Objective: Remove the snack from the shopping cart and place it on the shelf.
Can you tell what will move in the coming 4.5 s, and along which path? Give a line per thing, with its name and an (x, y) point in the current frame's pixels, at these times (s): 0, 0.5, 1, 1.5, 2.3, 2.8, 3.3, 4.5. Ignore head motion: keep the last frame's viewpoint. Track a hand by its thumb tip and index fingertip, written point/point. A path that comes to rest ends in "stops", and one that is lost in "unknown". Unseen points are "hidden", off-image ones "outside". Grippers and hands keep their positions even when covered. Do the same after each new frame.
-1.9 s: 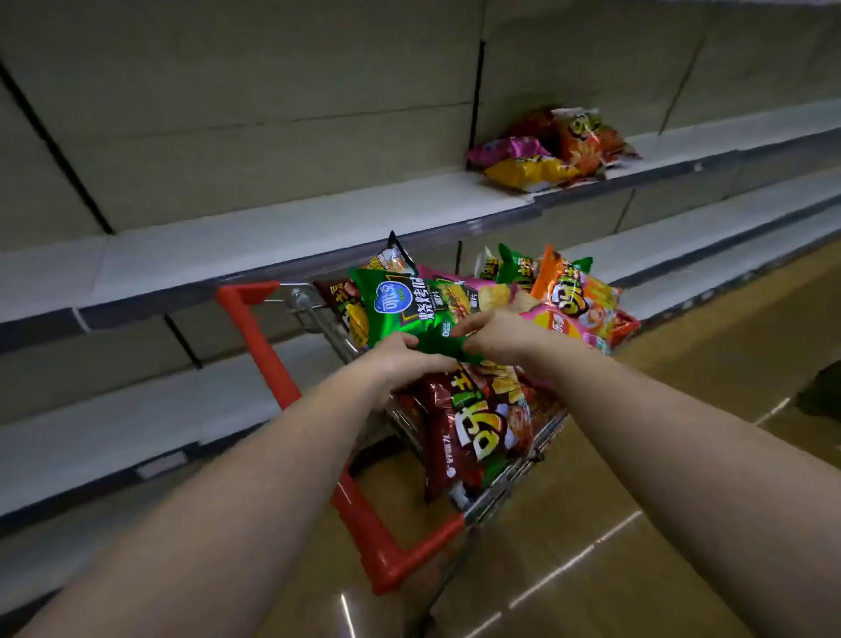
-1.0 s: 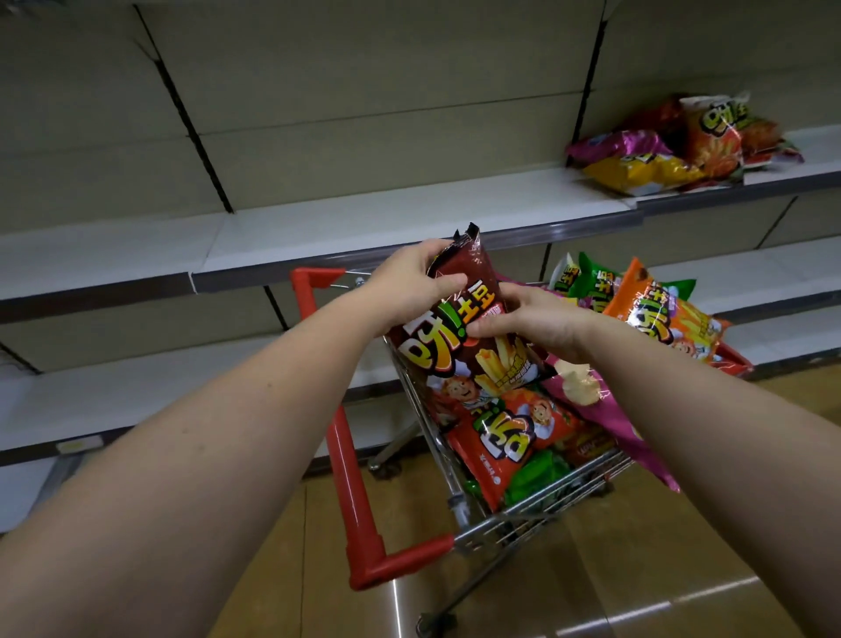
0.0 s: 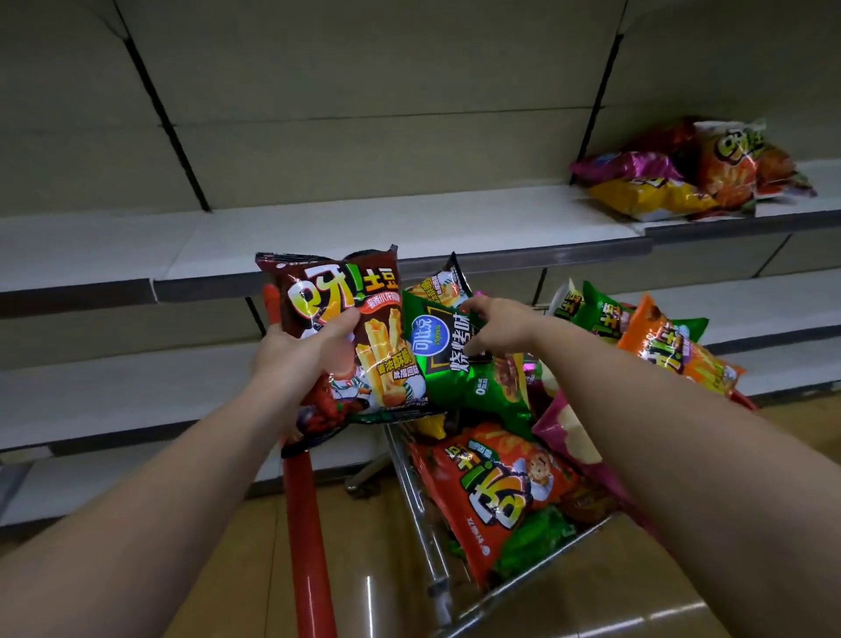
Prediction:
dark brown potato sticks bag: (348, 345) (383, 343) (390, 354) (382, 307) (642, 66) outside outside outside
green Copico barbecue chips bag: (463, 362) (492, 385) (516, 416) (523, 398) outside hidden hidden outside
left hand: (363, 310)/(327, 321) (398, 316)/(354, 314) (409, 323)/(358, 323) (414, 264)/(354, 268) (710, 4)/(592, 19) unknown
right hand: (462, 350)/(459, 300) (458, 370)/(461, 322) (465, 400)/(476, 365) (474, 371)/(513, 323) outside unknown

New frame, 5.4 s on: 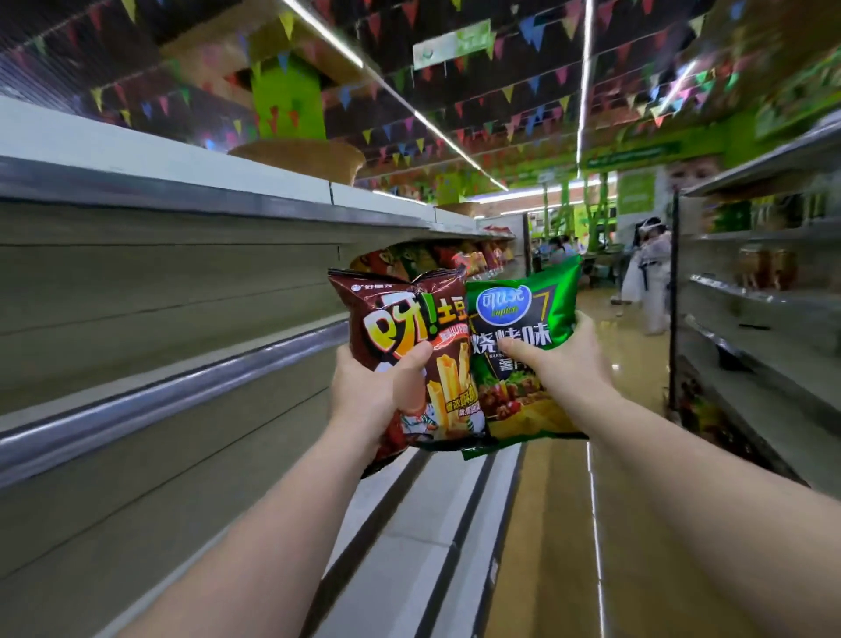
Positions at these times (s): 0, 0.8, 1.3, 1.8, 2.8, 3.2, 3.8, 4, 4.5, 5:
dark brown potato sticks bag: (410, 363) (433, 299) (405, 280) (396, 274) (389, 276) (386, 276) (378, 274) (379, 278) (368, 279) (384, 274)
green Copico barbecue chips bag: (522, 358) (491, 283) (454, 270) (432, 267) (360, 272) (359, 275) (365, 255) stops
left hand: (438, 336)/(391, 335) (453, 276)/(417, 286) (416, 262)/(391, 269) (410, 256)/(385, 268) unknown
right hand: (499, 336)/(555, 312) (472, 277)/(492, 270) (433, 256)/(444, 256) (413, 249)/(414, 261) (349, 257)/(341, 263) (349, 262)/(349, 266) (386, 265)/(380, 265) (383, 273)/(379, 272) (374, 270)/(371, 263) (387, 262)/(379, 256)

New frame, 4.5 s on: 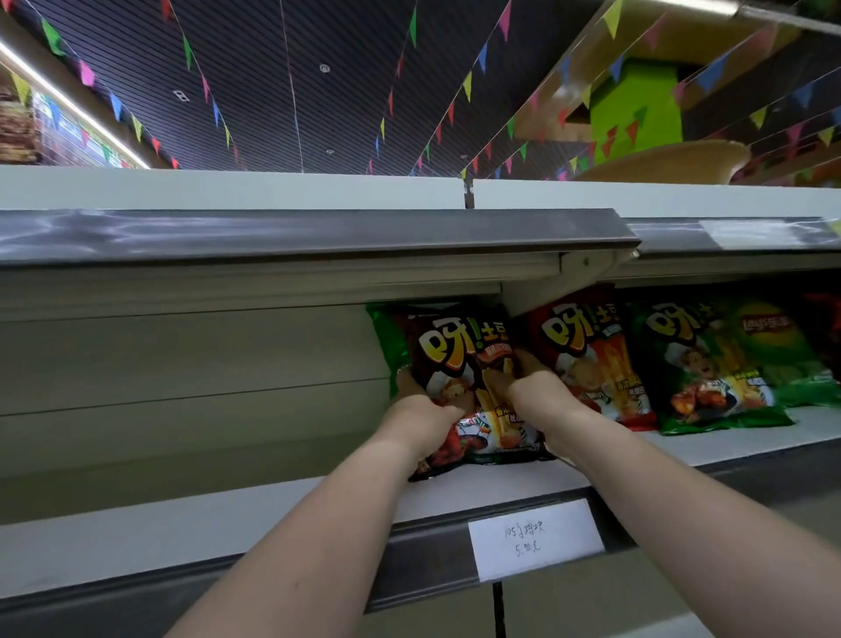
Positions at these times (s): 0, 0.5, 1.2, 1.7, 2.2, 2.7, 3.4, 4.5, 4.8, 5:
left hand: (458, 400)/(448, 407) (434, 362)/(405, 363) outside unknown
right hand: (486, 369)/(506, 345) (462, 360)/(458, 338) outside unknown

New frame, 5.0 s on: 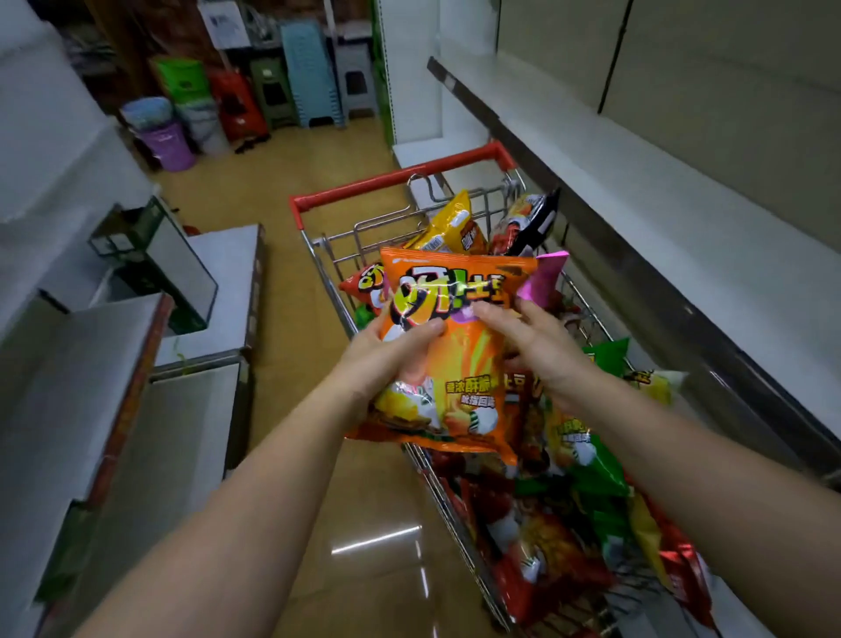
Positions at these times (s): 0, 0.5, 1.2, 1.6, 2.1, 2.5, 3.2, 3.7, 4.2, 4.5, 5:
orange potato sticks bag: (444, 353) (315, 356) (371, 297) (532, 238) hidden hidden hidden hidden hidden hidden hidden
pink Lay's chips bag: (413, 354) (422, 354) (484, 300) (757, 237) hidden hidden hidden hidden hidden hidden hidden
left hand: (453, 330)/(421, 321) (308, 334)/(295, 334) (369, 270)/(348, 271) (560, 189)/(484, 176) unknown
right hand: (475, 303)/(481, 299) (408, 345)/(447, 356) (479, 302)/(510, 289) (756, 215)/(812, 196) unknown

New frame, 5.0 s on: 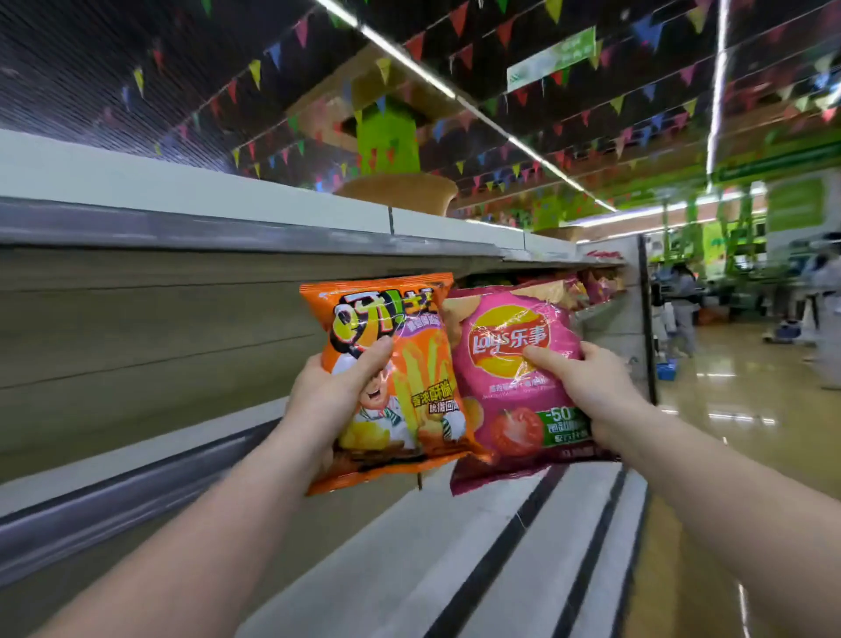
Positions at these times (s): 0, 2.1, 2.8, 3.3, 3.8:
orange potato sticks bag: (392, 379) (395, 332) (364, 326) (349, 325) (352, 325)
pink Lay's chips bag: (522, 381) (457, 310) stops
left hand: (397, 340)/(376, 351) (388, 303)/(374, 315) (363, 305)/(349, 312) unknown
right hand: (517, 348)/(534, 345) (457, 291)/(453, 291) (384, 331)/(377, 328) (365, 326)/(365, 308) (370, 328)/(362, 320)

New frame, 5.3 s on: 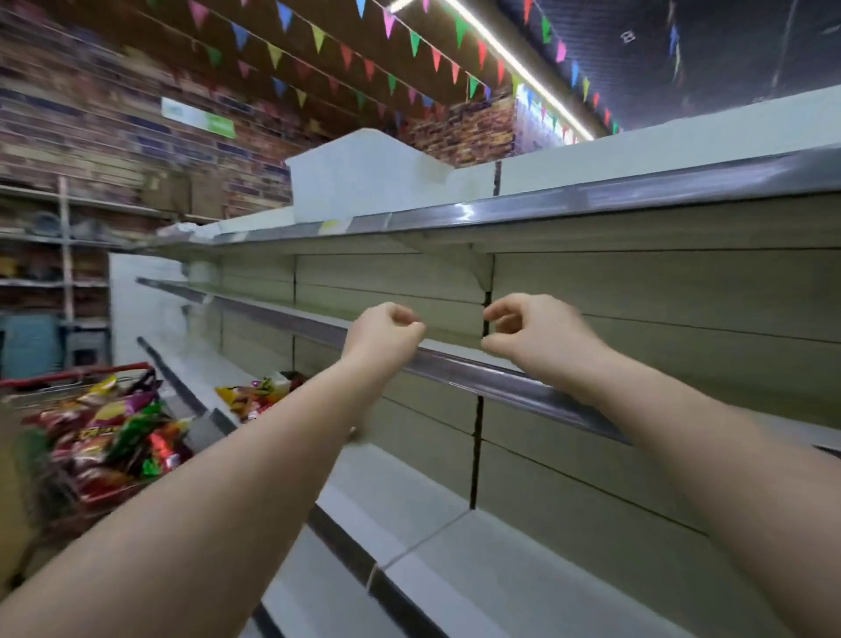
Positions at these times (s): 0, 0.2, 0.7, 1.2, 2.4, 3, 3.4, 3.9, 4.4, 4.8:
red potato sticks bag: hidden hidden hidden (99, 439) (99, 439) (96, 446) (94, 451) (94, 432) (110, 373) (133, 334)
green potato sticks bag: (135, 434) (135, 434) (135, 434) (135, 434) (135, 434) (135, 433) (134, 435) (133, 425) (146, 374) (161, 337)
left hand: (418, 320)/(422, 316) (300, 331)/(303, 330) (120, 392)/(126, 393) (114, 394)/(116, 395) (97, 410)/(96, 416) (101, 431)/(74, 442) (109, 431)/(79, 449) (105, 422)/(79, 427) (120, 369)/(96, 366) (138, 330)/(127, 323)
right hand: (480, 335)/(473, 312) (348, 338)/(351, 320) (172, 389)/(180, 383) (153, 405)/(163, 401) (134, 404)/(150, 406) (123, 423)/(163, 421) (121, 429)/(162, 421) (122, 418)/(160, 412) (136, 371)/(169, 364) (155, 335)/(189, 325)

